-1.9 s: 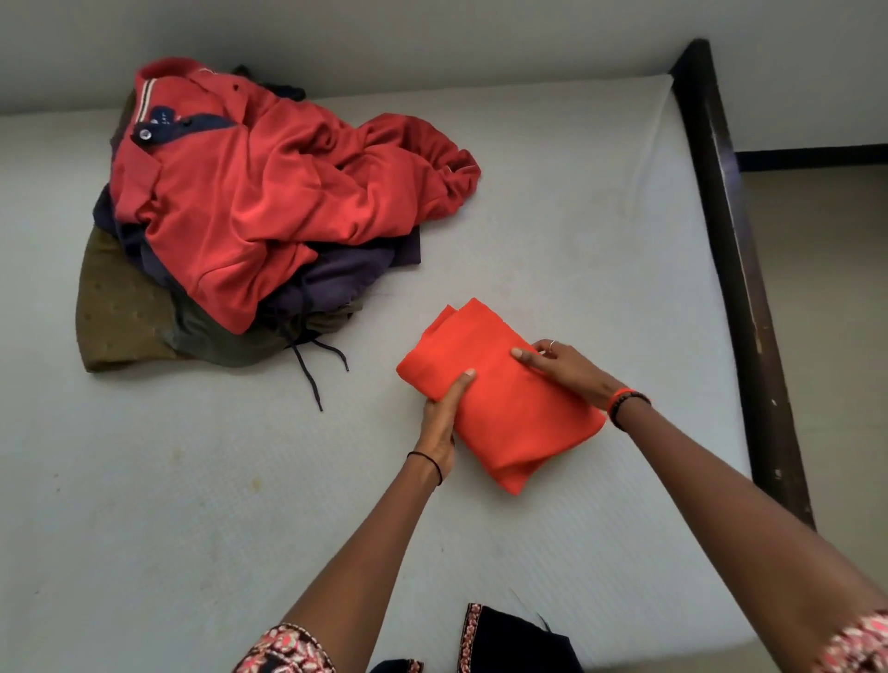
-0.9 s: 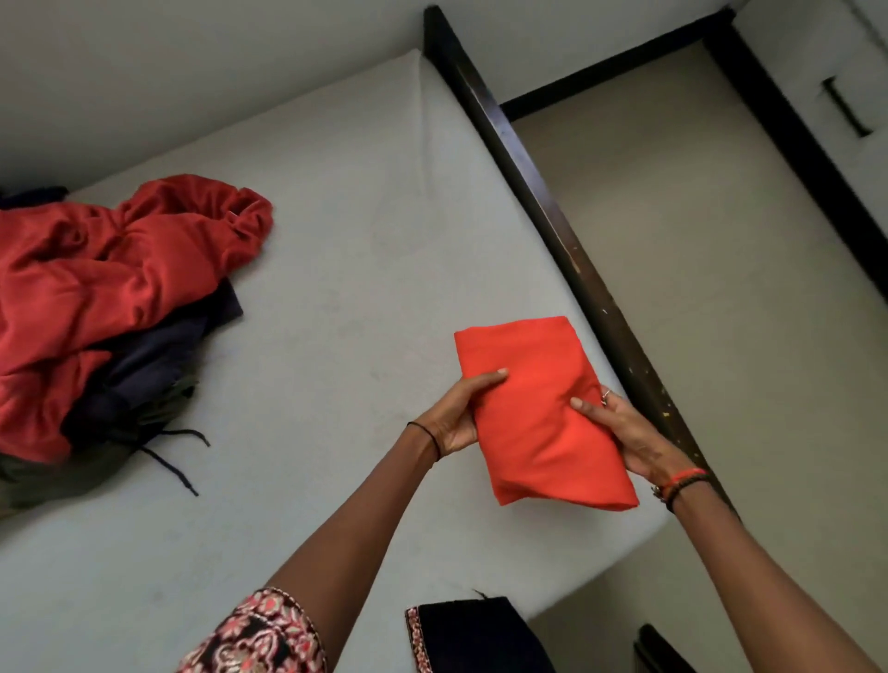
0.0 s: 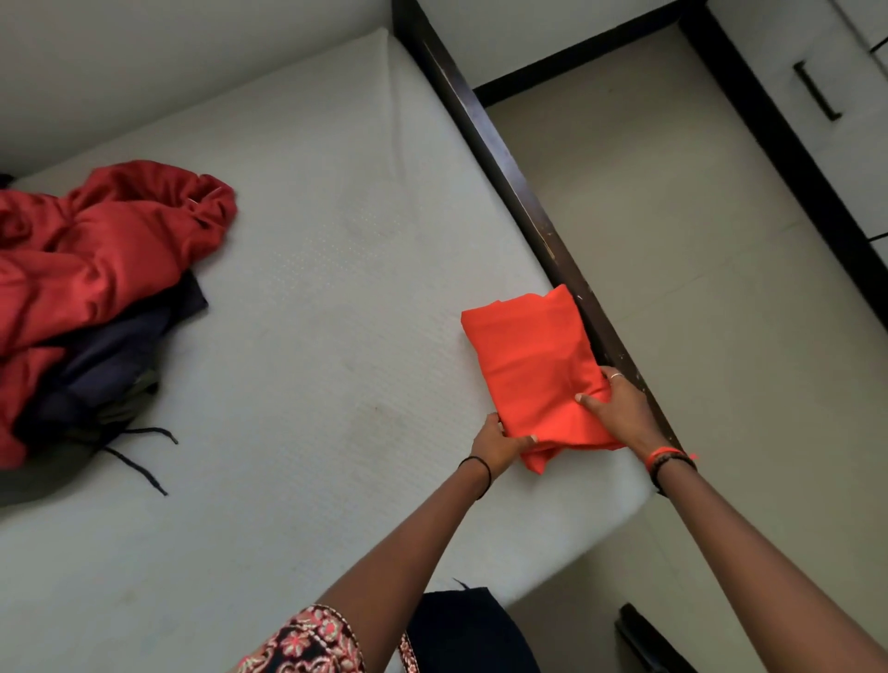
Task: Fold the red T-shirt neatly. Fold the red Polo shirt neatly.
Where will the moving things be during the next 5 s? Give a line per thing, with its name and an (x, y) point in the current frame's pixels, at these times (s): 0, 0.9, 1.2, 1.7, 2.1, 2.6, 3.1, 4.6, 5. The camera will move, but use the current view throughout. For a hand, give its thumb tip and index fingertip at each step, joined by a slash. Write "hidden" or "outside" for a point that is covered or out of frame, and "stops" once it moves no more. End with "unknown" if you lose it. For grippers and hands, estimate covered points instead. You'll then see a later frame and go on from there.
folded orange-red T-shirt: (538, 375) (522, 340) (522, 340) (522, 340) (522, 340) (522, 340) hidden hidden hidden
red polo shirt: (83, 264) (83, 264) (61, 275) (78, 263) (159, 285) (181, 372) outside outside outside
left hand: (546, 437)/(512, 417) (41, 342)/(21, 324) outside outside outside unknown
right hand: (577, 400)/(595, 373) (246, 308)/(234, 278) (49, 308)/(40, 280) outside outside unknown

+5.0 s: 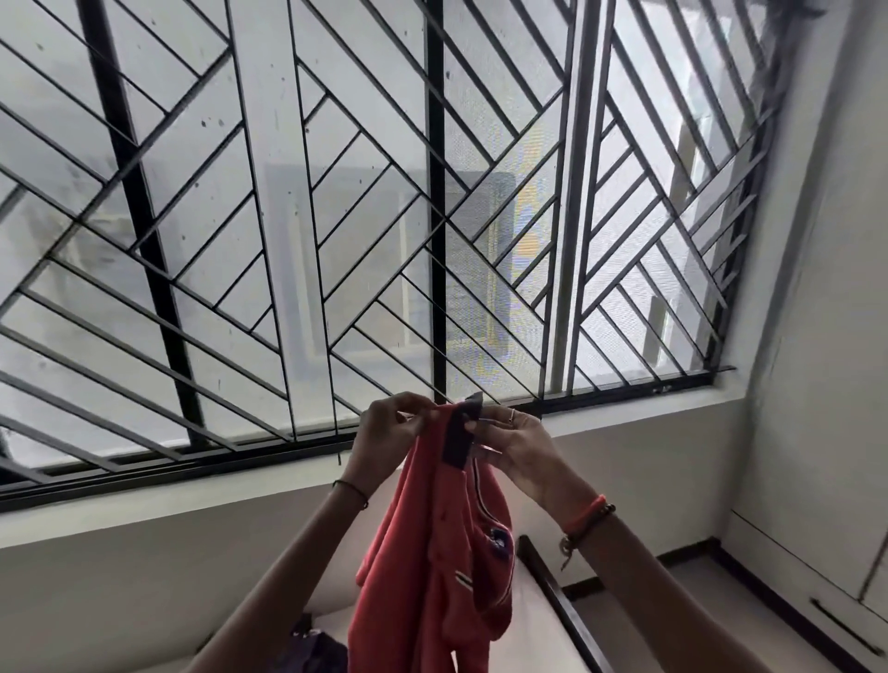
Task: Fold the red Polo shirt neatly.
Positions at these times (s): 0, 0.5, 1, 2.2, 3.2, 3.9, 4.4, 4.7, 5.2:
red polo shirt: (430, 555) (454, 579) (449, 579) (421, 578) (448, 594) (442, 595) (422, 591) (452, 609) (463, 615)
left hand: (430, 415)/(437, 411) (440, 419)/(440, 415) (454, 411)/(454, 415) (417, 407)/(416, 410) (409, 444)/(413, 441) (397, 442)/(403, 442) (382, 447)/(388, 443) (399, 454)/(404, 454) (435, 463)/(437, 467)
right hand: (467, 432)/(463, 416) (453, 423)/(449, 411) (462, 414)/(458, 405) (460, 505)/(452, 491) (467, 464)/(465, 460) (470, 473)/(474, 469) (503, 476)/(498, 469) (464, 481)/(464, 481) (460, 471)/(448, 462)

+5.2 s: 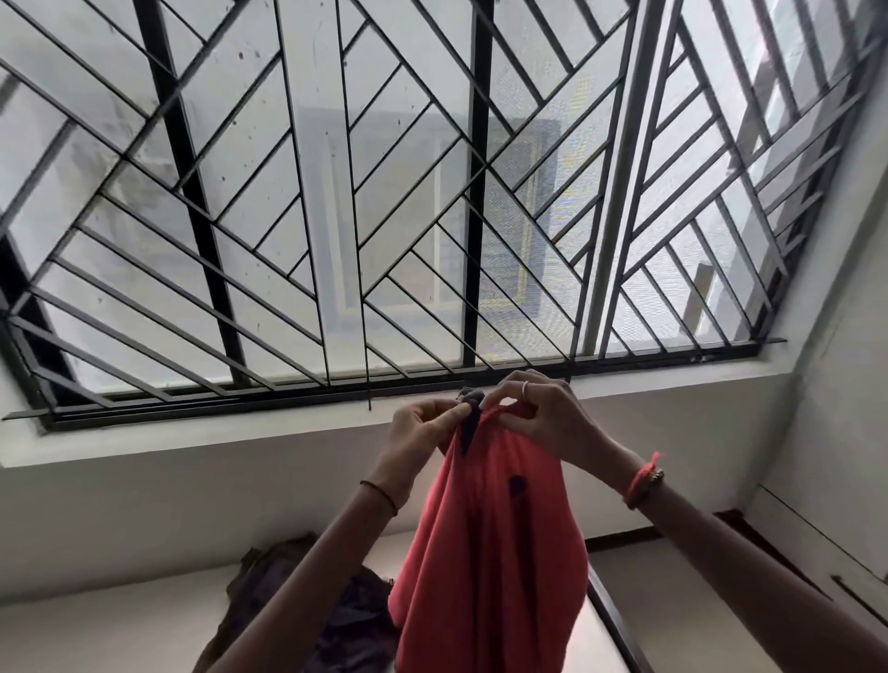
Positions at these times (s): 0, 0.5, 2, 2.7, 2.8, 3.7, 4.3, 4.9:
red polo shirt: (490, 548) (484, 540) (476, 543) (487, 554) (489, 553) (483, 551) (486, 562) (506, 537)
left hand: (468, 408)/(470, 412) (478, 415)/(480, 417) (468, 413)/(476, 409) (467, 360)/(507, 389) (481, 372)/(521, 414) (480, 398)/(484, 410) (494, 407)/(493, 421) (498, 391)/(505, 403)
right hand: (493, 417)/(482, 407) (493, 417)/(479, 403) (484, 421)/(475, 433) (496, 410)/(479, 411) (497, 414)/(477, 413) (533, 445)/(500, 448) (531, 426)/(524, 422) (518, 393)/(511, 388)

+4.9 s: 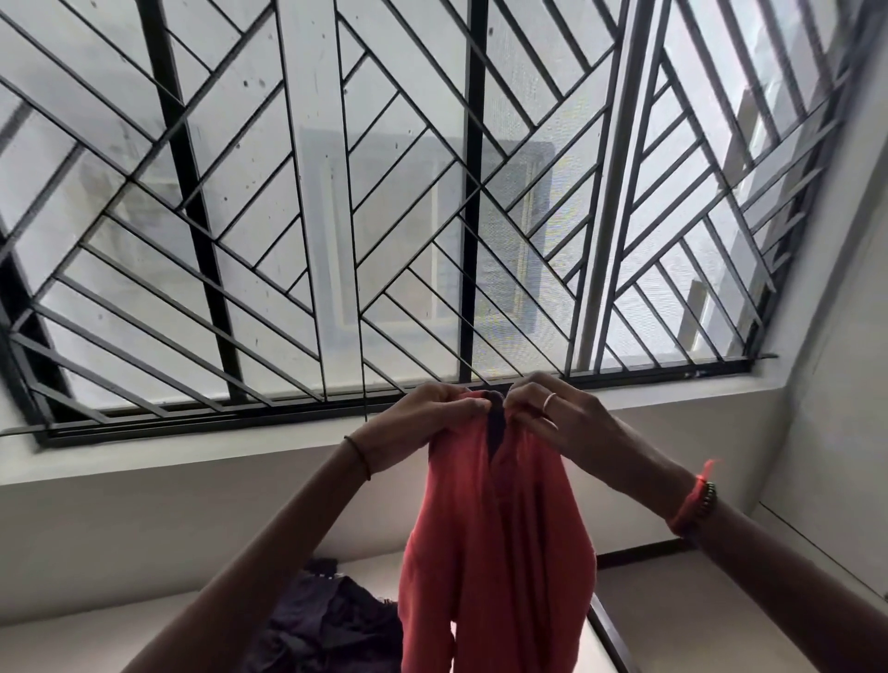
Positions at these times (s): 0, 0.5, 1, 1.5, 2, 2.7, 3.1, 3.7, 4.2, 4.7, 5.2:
red polo shirt: (497, 548) (481, 550) (477, 555) (479, 560) (479, 557) (499, 551) (480, 548) (464, 578) (480, 572) (454, 574) (440, 573)
left hand: (489, 404)/(496, 416) (502, 404)/(503, 415) (502, 419)/(490, 413) (496, 419)/(496, 412) (481, 409)/(488, 389) (458, 431)/(448, 469) (470, 376)/(461, 386) (483, 395)/(480, 401) (454, 464)/(466, 460) (470, 426)/(469, 418) (448, 415)/(435, 414)
right hand: (508, 407)/(501, 402) (508, 400)/(499, 397) (501, 412)/(488, 396) (508, 417)/(496, 409) (499, 399)/(498, 382) (535, 395)/(530, 392) (539, 425)/(542, 426) (481, 441)/(473, 440) (470, 426)/(465, 414) (471, 408)/(468, 386) (493, 516)/(474, 537)

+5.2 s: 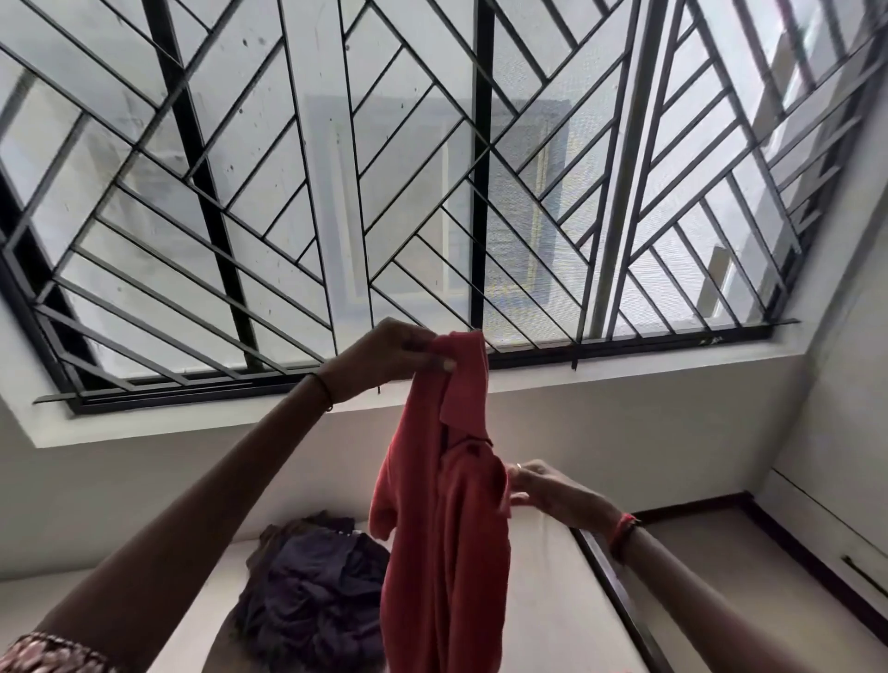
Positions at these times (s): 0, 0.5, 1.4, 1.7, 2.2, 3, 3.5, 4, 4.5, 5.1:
red polo shirt: (447, 520) (476, 532) (486, 563) (459, 559) (487, 539) (476, 481) (466, 468) (467, 439) (455, 435) (455, 438)
left hand: (454, 372)/(441, 373) (420, 401)/(421, 403) (468, 456)/(468, 437) (478, 459)/(479, 433) (475, 402)/(490, 363) (476, 319)/(444, 311) (468, 307)/(457, 293) (430, 270)/(416, 265) (438, 257)/(435, 261) (408, 259)/(407, 262)
right hand: (499, 470)/(480, 491) (551, 436)/(543, 393) (469, 439)/(476, 424) (460, 430)/(477, 416) (480, 393)/(479, 378) (516, 436)/(511, 441) (483, 411)/(490, 376) (559, 433)/(554, 386) (516, 491)/(503, 484) (501, 477)/(497, 479)

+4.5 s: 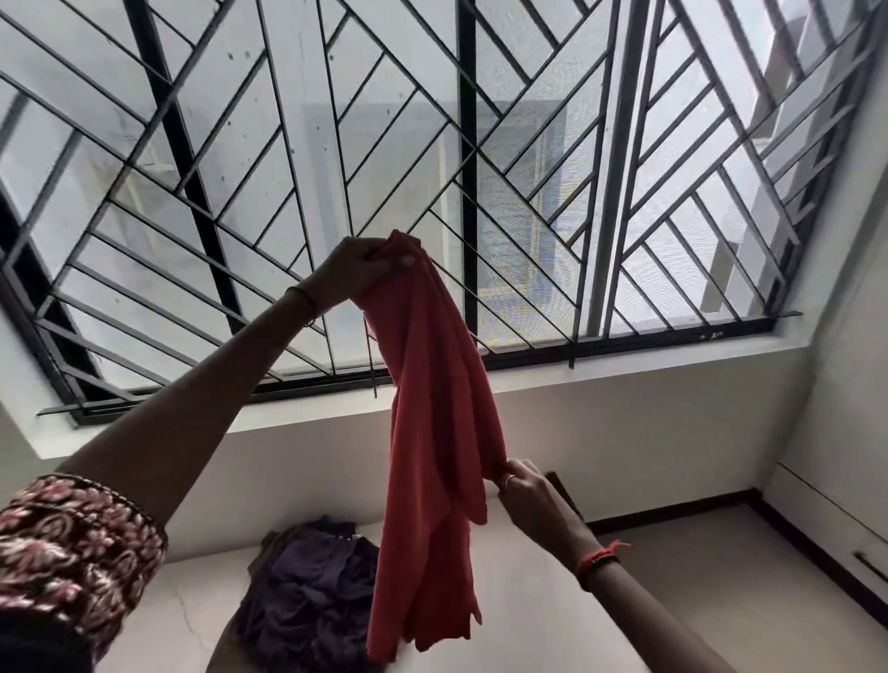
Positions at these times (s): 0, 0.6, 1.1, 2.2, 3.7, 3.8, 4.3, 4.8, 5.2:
red polo shirt: (434, 437) (435, 440) (423, 465) (464, 496) outside outside outside outside outside
left hand: (411, 260)/(408, 264) (381, 263)/(381, 266) (334, 329)/(343, 318) (427, 344)/(438, 335) outside outside outside outside outside
right hand: (501, 492)/(487, 485) (485, 477)/(481, 479) (563, 416)/(559, 411) (616, 425)/(606, 419) outside outside outside outside outside

